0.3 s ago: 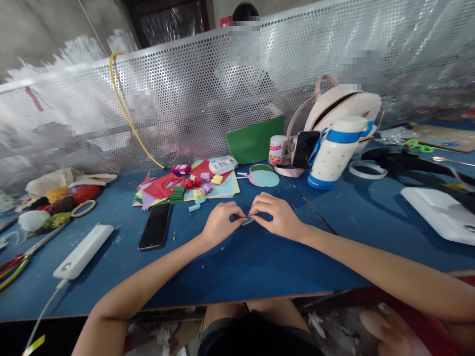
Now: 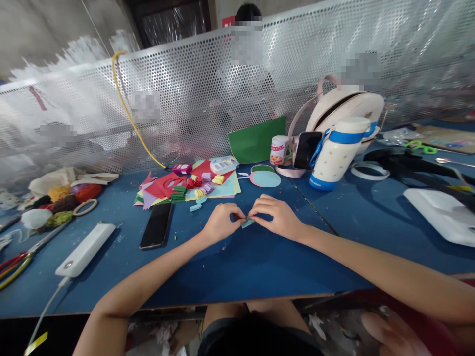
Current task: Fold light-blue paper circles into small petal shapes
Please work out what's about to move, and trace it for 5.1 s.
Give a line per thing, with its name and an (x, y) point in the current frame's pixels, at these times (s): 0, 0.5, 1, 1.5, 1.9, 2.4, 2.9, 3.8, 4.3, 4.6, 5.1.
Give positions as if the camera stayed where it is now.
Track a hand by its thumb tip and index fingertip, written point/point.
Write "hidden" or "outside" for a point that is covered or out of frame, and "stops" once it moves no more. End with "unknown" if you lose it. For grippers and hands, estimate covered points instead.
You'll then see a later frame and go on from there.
small folded light-blue paper petal: (247, 223) (247, 222) (247, 220) (248, 220) (248, 220) (247, 220) (249, 216) (239, 210) (232, 209) (233, 211) (227, 203)
left hand: (240, 219)/(244, 222) (241, 220)/(242, 224) (243, 217)/(246, 220) (243, 216)/(244, 220) (245, 217)/(244, 220) (243, 215)/(244, 219) (246, 215)/(246, 216) (238, 210)/(240, 211) (235, 208)/(238, 209) (238, 210)/(239, 212) (236, 204)/(238, 203)
right hand: (249, 215)/(249, 219) (248, 214)/(248, 219) (250, 212)/(252, 219) (247, 214)/(251, 219) (251, 214)/(253, 220) (249, 214)/(251, 219) (251, 211)/(251, 217) (257, 195)/(255, 200) (254, 206)/(248, 208) (253, 208)/(247, 211) (254, 209)/(248, 214)

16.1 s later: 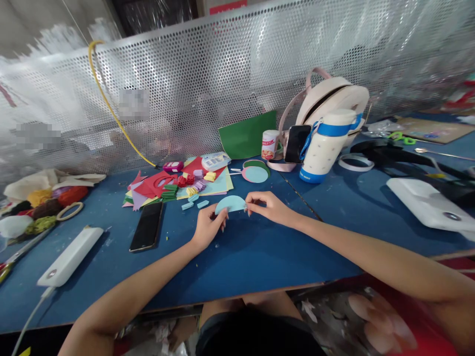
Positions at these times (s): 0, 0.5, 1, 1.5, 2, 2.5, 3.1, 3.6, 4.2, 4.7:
light-blue paper circle: (231, 204) (233, 204) (236, 212) (239, 216) (240, 214) (241, 218) (238, 210) (234, 211) (239, 215) (240, 215)
left hand: (231, 206)/(225, 220) (227, 202)/(224, 213) (232, 206)/(226, 214) (236, 212)/(231, 215) (238, 216)/(237, 222) (238, 220)/(244, 224) (238, 215)/(234, 214) (242, 218)/(236, 222) (243, 218)/(246, 226) (244, 222)/(247, 227)
right hand: (242, 205)/(248, 211) (241, 205)/(248, 213) (244, 212)/(240, 215) (240, 224)/(239, 229) (239, 215)/(242, 218) (239, 213)/(246, 219) (237, 220)/(238, 221) (239, 218)/(239, 222) (239, 214)/(244, 217) (240, 213)/(246, 217)

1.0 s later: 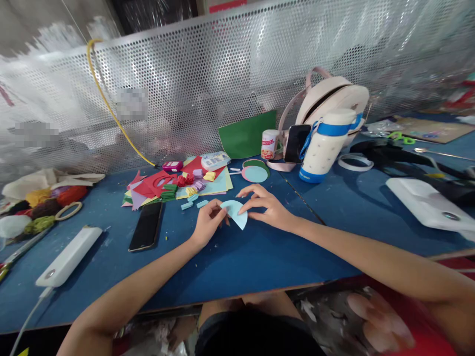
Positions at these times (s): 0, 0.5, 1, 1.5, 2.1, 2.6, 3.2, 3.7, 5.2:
left hand: (232, 206)/(225, 213) (236, 212)/(231, 215) (238, 216)/(236, 221) (238, 220)/(244, 224) (238, 215)/(234, 214) (241, 218)/(235, 222) (243, 218)/(246, 225) (244, 222)/(247, 226) (238, 214)/(232, 231)
right hand: (243, 211)/(239, 215) (240, 224)/(238, 229) (239, 214)/(242, 218) (238, 213)/(246, 218) (237, 220)/(238, 221) (239, 218)/(239, 221) (238, 213)/(244, 217) (240, 213)/(246, 217) (236, 222)/(245, 225)

